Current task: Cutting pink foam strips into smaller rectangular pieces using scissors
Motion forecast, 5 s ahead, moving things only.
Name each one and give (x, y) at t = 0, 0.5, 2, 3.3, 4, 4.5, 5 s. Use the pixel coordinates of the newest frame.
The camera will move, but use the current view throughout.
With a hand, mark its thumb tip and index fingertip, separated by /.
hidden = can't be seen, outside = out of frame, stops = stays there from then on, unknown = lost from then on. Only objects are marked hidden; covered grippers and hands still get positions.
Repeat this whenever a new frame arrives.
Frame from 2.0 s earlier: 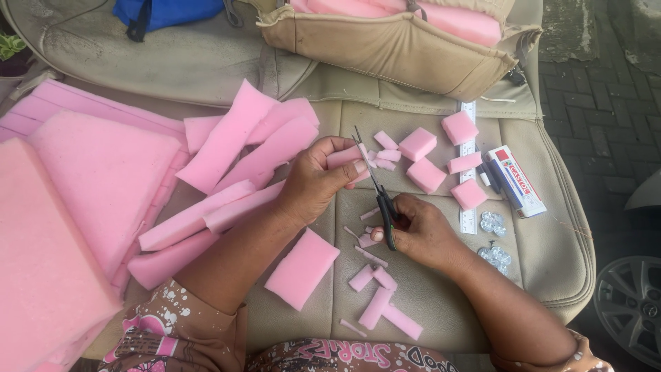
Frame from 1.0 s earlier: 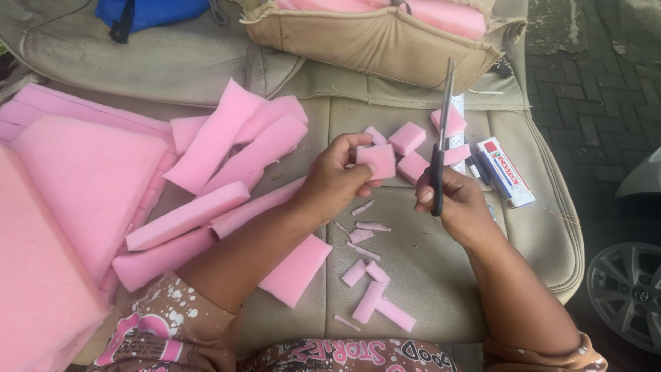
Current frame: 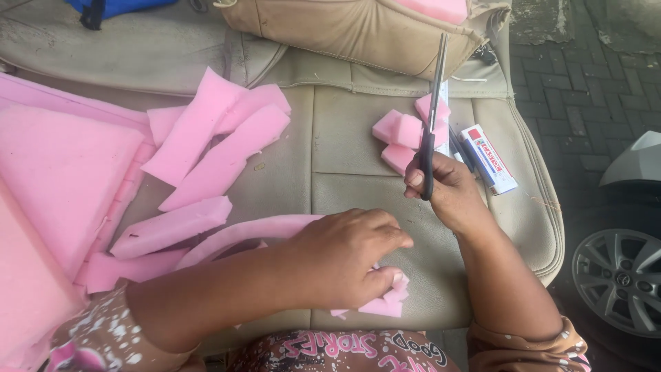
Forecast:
black-handled scissors: (430, 131) (443, 125) (372, 182) (356, 200) (353, 205) (379, 163) (364, 177)
long pink foam strip: (253, 229) (298, 231) (299, 166) (283, 203) (286, 215) (301, 219) (301, 219)
small pink foam block: hidden hidden hidden hidden hidden (328, 139) (316, 146)
flat pink foam rectangle: (276, 275) (266, 295) (260, 274) stops
narrow pink foam strip: (171, 227) (159, 244) (192, 214) stops
bunch of pink foam scraps: (393, 284) (365, 264) stops
left hand: (394, 275)/(409, 244) (303, 245)/(296, 193) (314, 149)/(308, 144) (316, 188)/(330, 136) (325, 210)/(341, 159) (326, 151)/(317, 141) (324, 143)/(320, 125)
right hand: (408, 174)/(409, 180) (418, 166)/(417, 174) (378, 217)/(393, 217) (367, 238)/(380, 238) (366, 246)/(380, 242) (377, 207)/(381, 215) (363, 217)/(375, 208)

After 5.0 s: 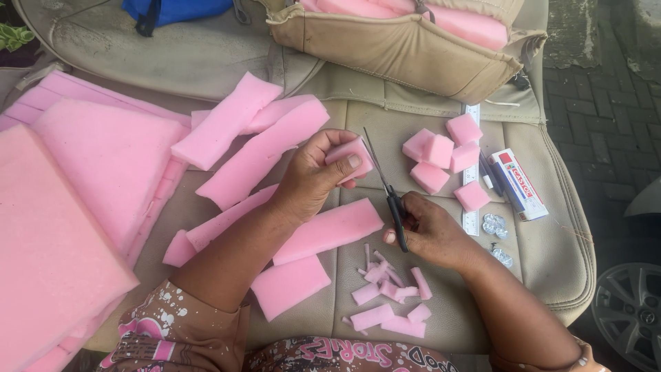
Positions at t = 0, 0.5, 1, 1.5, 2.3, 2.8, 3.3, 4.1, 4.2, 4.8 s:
black-handled scissors: (390, 193) (386, 195) (389, 191) (385, 193) (381, 194) (378, 194) (391, 189) (389, 223) (393, 224) (397, 207)
long pink foam strip: (327, 230) (327, 230) (327, 230) (327, 230) (327, 230) (327, 230) (327, 230) (327, 230) (330, 225) (348, 196)
small pink foam block: (349, 160) (350, 158) (352, 155) (343, 151) (346, 171) (346, 175) (352, 165) (399, 157) (447, 159) (465, 259)
left hand: (357, 158)/(353, 140) (362, 159)/(353, 138) (352, 151)/(349, 132) (345, 152)/(347, 131) (357, 172)/(357, 163) (354, 178)/(357, 167) (356, 172)/(358, 150) (404, 160)/(388, 135) (463, 165)/(446, 125) (349, 212)/(349, 177)
right hand: (388, 233)/(399, 224) (385, 238)/(397, 226) (388, 233)/(397, 225) (383, 235)/(395, 225) (381, 236)/(397, 231) (378, 231)/(396, 233) (386, 227)/(397, 227) (381, 269)/(391, 253) (386, 275)/(392, 253) (387, 254)/(395, 243)

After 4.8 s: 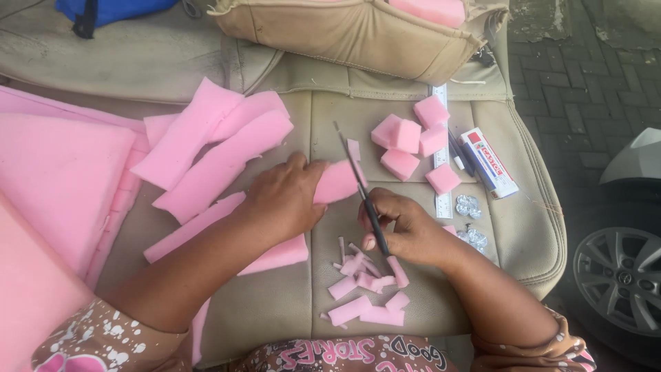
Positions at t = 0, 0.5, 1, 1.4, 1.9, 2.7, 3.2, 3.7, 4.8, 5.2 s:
black-handled scissors: (365, 196) (368, 183) (361, 192) (359, 193) (361, 190) (356, 193) (356, 194) (354, 192) (406, 145) (377, 167)
long pink foam strip: (320, 189) (280, 123) (308, 143) (306, 143) (305, 141) (311, 166) (311, 177) (308, 178) (323, 220) (323, 220)
small pink foam block: hidden hidden hidden hidden hidden hidden hidden (325, 146) (326, 134) (326, 129)
left hand: (320, 205)/(318, 169) (283, 140)/(266, 90) (306, 167)/(288, 132) (300, 168)/(282, 134) (300, 167)/(284, 136) (312, 188)/(302, 151) (313, 195)/(308, 160) (312, 197)/(306, 159) (361, 132)/(360, 117) (322, 138)/(323, 117)
right hand: (357, 245)/(366, 232) (374, 223)/(387, 218) (364, 228)/(374, 224) (365, 231)/(371, 224) (367, 228)/(381, 228) (363, 233)/(372, 231) (362, 236)/(372, 232) (359, 234)/(374, 236) (395, 189)/(385, 193) (367, 207)/(369, 206)

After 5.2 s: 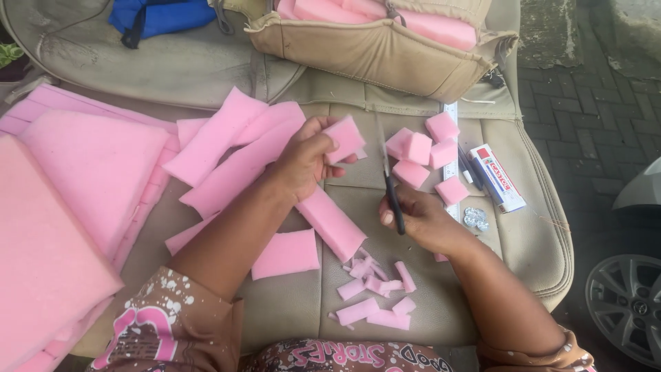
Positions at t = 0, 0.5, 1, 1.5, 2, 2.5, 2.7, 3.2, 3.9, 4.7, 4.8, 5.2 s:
black-handled scissors: (388, 177) (374, 189) (378, 184) (380, 184) (375, 181) (374, 182) (371, 180) (393, 170) (405, 194) (374, 198) (374, 196) (374, 206)
long pink foam strip: (330, 222) (330, 222) (330, 222) (330, 222) (330, 222) (330, 222) (330, 222) (330, 222) (330, 222) (303, 147) (307, 152) (323, 171)
small pink foam block: (343, 138) (332, 149) (343, 161) (339, 146) (339, 152) (341, 157) (339, 157) (344, 150) (445, 170) stops
left hand: (338, 146)/(340, 127) (341, 149)/(339, 132) (352, 160)/(349, 143) (339, 147)/(337, 130) (334, 140)/(343, 129) (339, 146)/(345, 138) (337, 147)/(341, 140) (344, 150)/(341, 136) (374, 171)/(392, 166) (296, 160)/(284, 120) (301, 165)/(290, 124) (314, 184)/(304, 154)
right hand: (377, 214)/(379, 214) (371, 227)/(385, 219) (374, 221)/(391, 222) (375, 222)/(386, 219) (369, 218)/(392, 205) (367, 218)/(390, 207) (370, 215)/(392, 209) (384, 206)/(402, 209) (387, 232)/(402, 230) (376, 236)/(391, 225) (378, 234)/(393, 223) (381, 244)/(395, 234)

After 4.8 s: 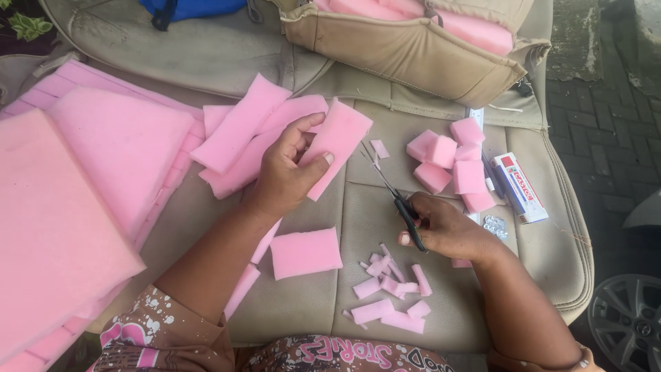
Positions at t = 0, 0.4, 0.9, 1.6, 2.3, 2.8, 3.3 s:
black-handled scissors: (397, 197) (395, 207) (383, 213) (375, 228) (414, 183) (395, 209) (421, 178)
long pink foam strip: (334, 147) (348, 168) (345, 188) (333, 210) (345, 210) (334, 266) (334, 266)
small pink foam block: hidden hidden hidden hidden (365, 179) (372, 252) (358, 325)
left hand: (328, 160)/(320, 117) (339, 180)/(332, 149) (349, 190)/(341, 122) (350, 214)/(361, 167) (352, 196)/(357, 155) (345, 168)/(339, 159) (351, 333)/(406, 323)
right hand: (399, 236)/(413, 226) (400, 246)/(414, 237) (390, 253)/(406, 246) (385, 270)/(394, 266) (412, 227)/(411, 233) (404, 243)/(417, 241) (416, 218)/(426, 223)

